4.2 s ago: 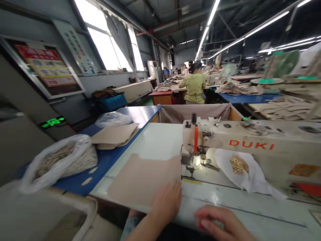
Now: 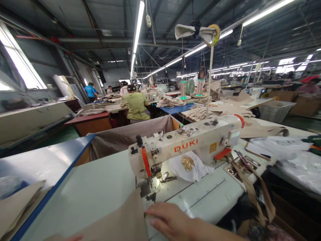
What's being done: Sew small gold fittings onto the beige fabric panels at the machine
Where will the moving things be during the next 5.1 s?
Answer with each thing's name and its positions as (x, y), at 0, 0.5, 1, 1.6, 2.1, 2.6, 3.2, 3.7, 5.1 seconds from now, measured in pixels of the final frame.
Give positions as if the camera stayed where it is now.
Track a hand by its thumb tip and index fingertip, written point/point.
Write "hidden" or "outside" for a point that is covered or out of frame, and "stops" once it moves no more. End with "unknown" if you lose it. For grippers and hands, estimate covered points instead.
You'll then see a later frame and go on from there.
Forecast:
beige fabric panel: hidden (122, 216) (128, 216) (108, 227) (101, 235) outside outside outside outside
small beige fabric strip: hidden (168, 214) hidden hidden hidden hidden hidden hidden (145, 200)
small gold fitting: hidden hidden hidden hidden hidden hidden (170, 183) (149, 197) (147, 201)
right hand: (150, 232)/(142, 219) (170, 216)/(169, 221) (194, 182)/(191, 183) (181, 161)/(184, 161) (177, 160)/(177, 157) (181, 159)/(179, 162) (172, 185)/(170, 188) (149, 197)/(149, 195) (150, 200)/(145, 201)

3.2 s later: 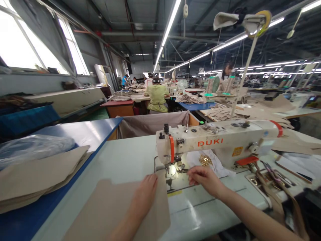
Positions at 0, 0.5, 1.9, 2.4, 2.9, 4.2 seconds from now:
small beige fabric strip: hidden hidden (163, 181) (162, 184) (162, 188) (163, 187)
small gold fitting: (188, 172) (166, 179) (165, 181) (157, 185) (163, 187) (164, 188)
left hand: (156, 180)/(160, 181) (157, 181)/(160, 182) (162, 184)/(164, 187) (160, 175)/(163, 179) (166, 188)/(163, 190) (164, 186)/(159, 186)
right hand: (190, 175)/(187, 176) (167, 179)/(167, 177) (168, 182)/(163, 181) (165, 184)/(167, 184) (164, 186)/(166, 187) (165, 187)/(167, 189)

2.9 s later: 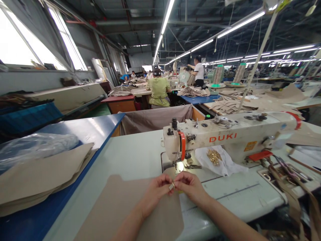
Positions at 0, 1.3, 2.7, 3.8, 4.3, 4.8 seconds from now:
beige fabric panel: (130, 210) (130, 210) (134, 218) (138, 216) (137, 215) (138, 212)
left hand: (175, 186)/(172, 187) (173, 184)/(168, 183) (164, 191)/(167, 182) (172, 179)/(175, 184) stops
right hand: (174, 184)/(175, 185) (174, 184)/(177, 186) (178, 182)/(176, 183) (181, 177)/(177, 181) (187, 205)/(182, 200) (176, 203)/(176, 203)

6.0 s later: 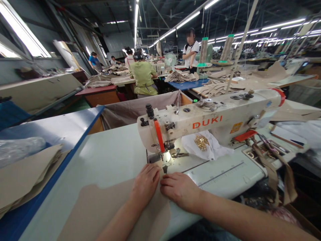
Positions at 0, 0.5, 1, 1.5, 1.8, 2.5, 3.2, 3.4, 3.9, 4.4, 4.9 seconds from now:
beige fabric panel: (118, 213) (119, 213) (115, 219) (116, 218) (115, 215) (123, 199) (124, 189) (123, 191) (122, 200) stops
left hand: (159, 170)/(162, 173) (159, 170)/(162, 173) (159, 172)/(163, 174) (157, 173)/(164, 172) (157, 173)/(163, 172) (159, 163)/(165, 161) (159, 162)/(164, 160) (160, 162)/(164, 161) (158, 165)/(163, 160) (157, 168)/(162, 161) (159, 166)/(164, 160)
right hand: (163, 195)/(163, 193) (163, 194)/(163, 193) (164, 182)/(163, 180) (164, 181)/(163, 180) (163, 181)/(164, 180) (165, 171)/(164, 169) (164, 167)/(163, 167) (164, 167)/(164, 167) (164, 170)/(164, 169) (164, 172)/(164, 171) (164, 169)/(163, 168)

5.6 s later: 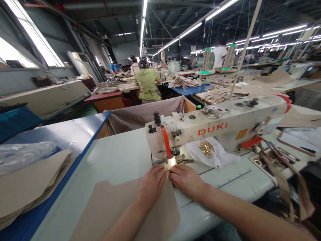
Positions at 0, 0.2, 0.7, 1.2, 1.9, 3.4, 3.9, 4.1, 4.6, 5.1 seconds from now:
beige fabric panel: (129, 209) (130, 208) (131, 205) (133, 201) (134, 199) (129, 209) (131, 201) (131, 200) (129, 207) (129, 208)
left hand: (166, 173)/(169, 172) (166, 170)/(168, 174) (167, 170)/(168, 175) (166, 169)/(167, 173) (167, 170)/(168, 173) (167, 168)/(170, 170) (166, 165)/(169, 166) (165, 165)/(169, 166) (165, 171)/(169, 167) (166, 169)/(169, 168)
right hand: (170, 180)/(171, 181) (170, 180)/(169, 180) (169, 179)/(170, 180) (169, 181)/(171, 181) (169, 181)/(171, 182) (171, 178)/(170, 177) (170, 174)/(170, 174) (170, 173)/(170, 173) (169, 178)/(169, 177) (169, 177)/(168, 175)

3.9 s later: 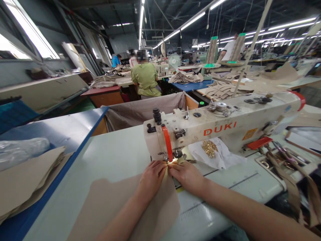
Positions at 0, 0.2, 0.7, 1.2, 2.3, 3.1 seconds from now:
beige fabric panel: (128, 206) (127, 205) (126, 213) (126, 214) (125, 218) (127, 214)
left hand: (165, 166)/(169, 167) (165, 166)/(169, 167) (165, 172)/(169, 168) (166, 171)/(169, 169) (165, 173)/(167, 178) (166, 173)/(167, 179)
right hand: (170, 176)/(170, 175) (170, 175)/(170, 175) (170, 180)/(169, 179) (169, 179)/(168, 176) (171, 179)/(170, 178) (179, 187)/(179, 186)

